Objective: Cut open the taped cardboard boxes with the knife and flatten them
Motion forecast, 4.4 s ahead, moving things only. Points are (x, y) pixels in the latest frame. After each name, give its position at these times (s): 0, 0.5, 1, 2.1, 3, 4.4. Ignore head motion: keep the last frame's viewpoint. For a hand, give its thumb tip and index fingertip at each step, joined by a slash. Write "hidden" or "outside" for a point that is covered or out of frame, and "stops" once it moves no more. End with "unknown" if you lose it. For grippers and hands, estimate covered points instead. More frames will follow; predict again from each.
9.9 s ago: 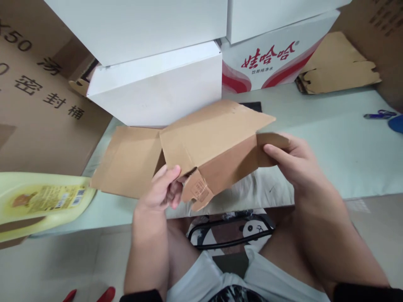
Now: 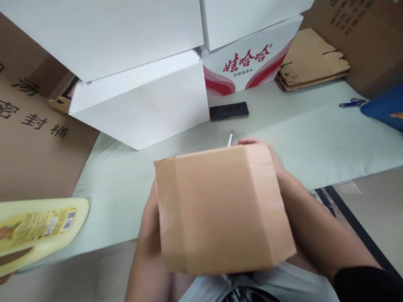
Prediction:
small taped brown cardboard box: (220, 210) (176, 164) (210, 149) (216, 154) (221, 142) (262, 76)
right hand: (240, 156)/(240, 147) (242, 182)/(226, 162) (238, 176)/(231, 151) (237, 156)/(250, 154) (310, 180)/(268, 166) (184, 161)/(188, 165)

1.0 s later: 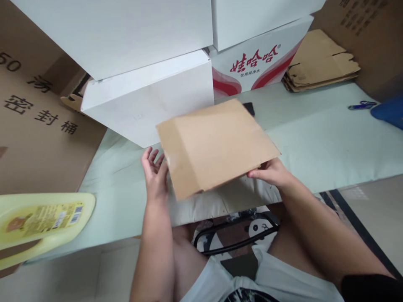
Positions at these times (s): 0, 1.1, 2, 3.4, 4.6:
small taped brown cardboard box: (217, 148) (223, 153) (230, 141) (275, 75) hidden
brown cardboard box with notched flaps: (74, 95) (74, 95) (74, 95) (74, 95) (73, 115)
right hand: (245, 175)/(237, 151) (243, 156)/(255, 155) (319, 181)/(275, 167) (190, 159)/(194, 164) (82, 127)/(84, 128)

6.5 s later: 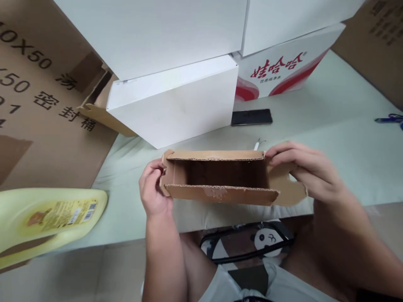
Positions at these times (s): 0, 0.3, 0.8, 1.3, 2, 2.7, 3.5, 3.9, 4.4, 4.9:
brown cardboard box with notched flaps: (224, 176) (235, 188) (227, 171) (225, 174) (226, 176) (228, 175) (230, 175) (231, 175) (228, 170) (219, 168)
left hand: (159, 169)/(164, 166) (175, 179)/(177, 159) (168, 170)/(176, 153) (178, 165)/(173, 161) (176, 174)/(171, 159) (176, 169)/(177, 158) (177, 176)/(192, 167) (179, 178)/(193, 163) (187, 164)/(182, 152) (183, 162)/(185, 154)
right hand: (286, 163)/(271, 173) (292, 174)/(282, 185) (275, 188)/(265, 151) (272, 202)/(257, 169) (273, 197)/(258, 172) (273, 194)/(258, 173) (288, 174)/(274, 161) (275, 186)/(263, 178) (274, 190)/(280, 141) (269, 161)/(260, 149)

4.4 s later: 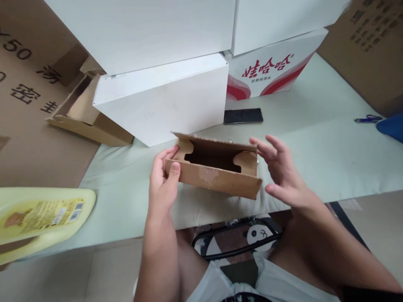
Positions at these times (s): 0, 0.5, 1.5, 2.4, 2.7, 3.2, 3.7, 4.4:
brown cardboard box with notched flaps: (215, 166) (207, 164) (219, 164) (207, 166) (207, 167) (212, 167) (232, 169) (235, 171)
white utility knife: hidden (252, 158) hidden (244, 153) (246, 152) (249, 141) (298, 142) (256, 159)
left hand: (176, 162)/(172, 149) (172, 160)/(176, 152) (188, 162)/(185, 164) (198, 173)/(190, 152) (193, 173)/(189, 152) (202, 180)/(193, 152) (227, 181)/(213, 155) (236, 186)/(223, 158)
right hand: (259, 185)/(265, 138) (257, 158)/(249, 147) (245, 194)/(232, 176) (248, 162)/(247, 153) (254, 156)/(250, 159) (255, 147)/(251, 142) (300, 160)/(297, 141) (254, 163)/(244, 154)

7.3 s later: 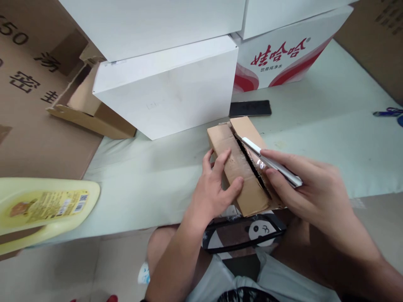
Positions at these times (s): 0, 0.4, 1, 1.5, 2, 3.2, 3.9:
white utility knife: (271, 161) (270, 155) (306, 150) (269, 139) (263, 141) stops
left hand: (242, 177)/(229, 150) (241, 178)/(232, 151) (231, 169)/(223, 149) (226, 168)/(221, 147) (227, 167)/(221, 147) (223, 168)/(217, 147) (223, 168)/(217, 147)
right hand: (269, 168)/(256, 156) (271, 164)/(263, 156) (309, 170)/(298, 156) (259, 160)/(258, 151) (259, 159)/(257, 151) (253, 155)/(242, 159) (252, 156)/(240, 159)

